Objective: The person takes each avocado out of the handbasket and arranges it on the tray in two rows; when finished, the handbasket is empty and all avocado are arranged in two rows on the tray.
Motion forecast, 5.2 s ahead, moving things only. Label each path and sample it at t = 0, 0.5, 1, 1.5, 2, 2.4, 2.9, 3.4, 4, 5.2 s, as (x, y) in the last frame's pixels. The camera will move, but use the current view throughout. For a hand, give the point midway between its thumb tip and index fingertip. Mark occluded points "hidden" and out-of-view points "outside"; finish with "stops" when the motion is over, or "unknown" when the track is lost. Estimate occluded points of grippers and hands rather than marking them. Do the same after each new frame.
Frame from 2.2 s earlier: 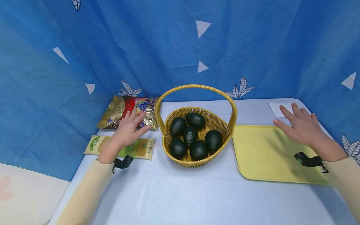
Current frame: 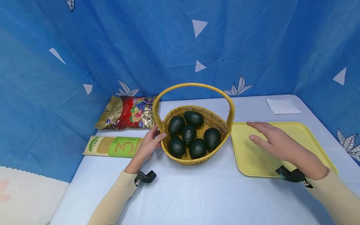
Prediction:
dark green avocado: (188, 133) (188, 133) (188, 133) (188, 133) (188, 133) (188, 133) (186, 134) (187, 132) (187, 129) (233, 146)
right hand: (250, 131) (214, 139) (189, 132) (186, 130) (184, 132) (183, 133) (183, 136) (183, 134) (184, 129) (232, 142)

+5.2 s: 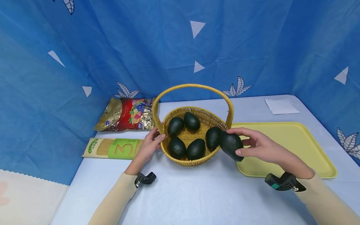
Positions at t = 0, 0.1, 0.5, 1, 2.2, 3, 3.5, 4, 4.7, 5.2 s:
dark green avocado: (232, 146) (237, 143) (245, 131) (241, 127) (238, 128) stops
right hand: (231, 142) (237, 140) (246, 126) (241, 122) (239, 123) (251, 115) (247, 121) (212, 134) (175, 138) (174, 143)

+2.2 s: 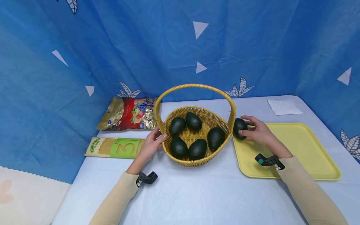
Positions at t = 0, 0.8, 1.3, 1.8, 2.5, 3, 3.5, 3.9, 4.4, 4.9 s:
right hand: (241, 124) (253, 116) (249, 122) (214, 134) (177, 138) (175, 143) (174, 147) (172, 149) (173, 149) (175, 143)

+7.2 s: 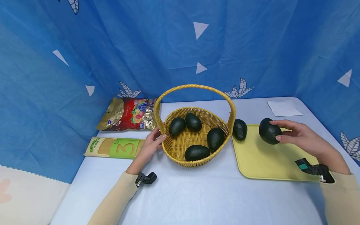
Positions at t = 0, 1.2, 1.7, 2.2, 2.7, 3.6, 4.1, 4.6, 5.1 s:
right hand: (274, 131) (274, 126) (276, 125) (278, 124) (286, 122) (250, 128) (223, 136) (197, 139) (189, 143)

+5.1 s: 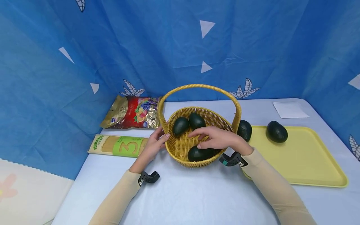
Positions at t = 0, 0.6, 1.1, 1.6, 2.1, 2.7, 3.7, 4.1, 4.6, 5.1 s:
dark green avocado: (200, 154) (200, 153) (200, 153) (199, 151) (198, 146) (207, 142) (276, 142) (299, 134) (308, 133) (309, 133)
right hand: (193, 143) (195, 152) (193, 152) (193, 154) (192, 148) (203, 141) (279, 137) (300, 128) (309, 125) (313, 126)

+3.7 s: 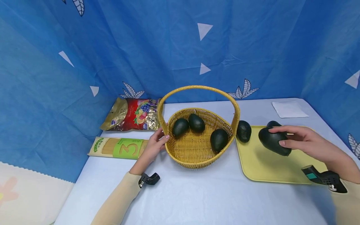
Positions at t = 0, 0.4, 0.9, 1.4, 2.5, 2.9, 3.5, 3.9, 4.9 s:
dark green avocado: (274, 141) (298, 133) (307, 132) stops
right hand: (277, 137) (299, 127) (307, 124) (312, 125) (317, 125) (319, 125) (330, 120) (327, 118) (276, 128)

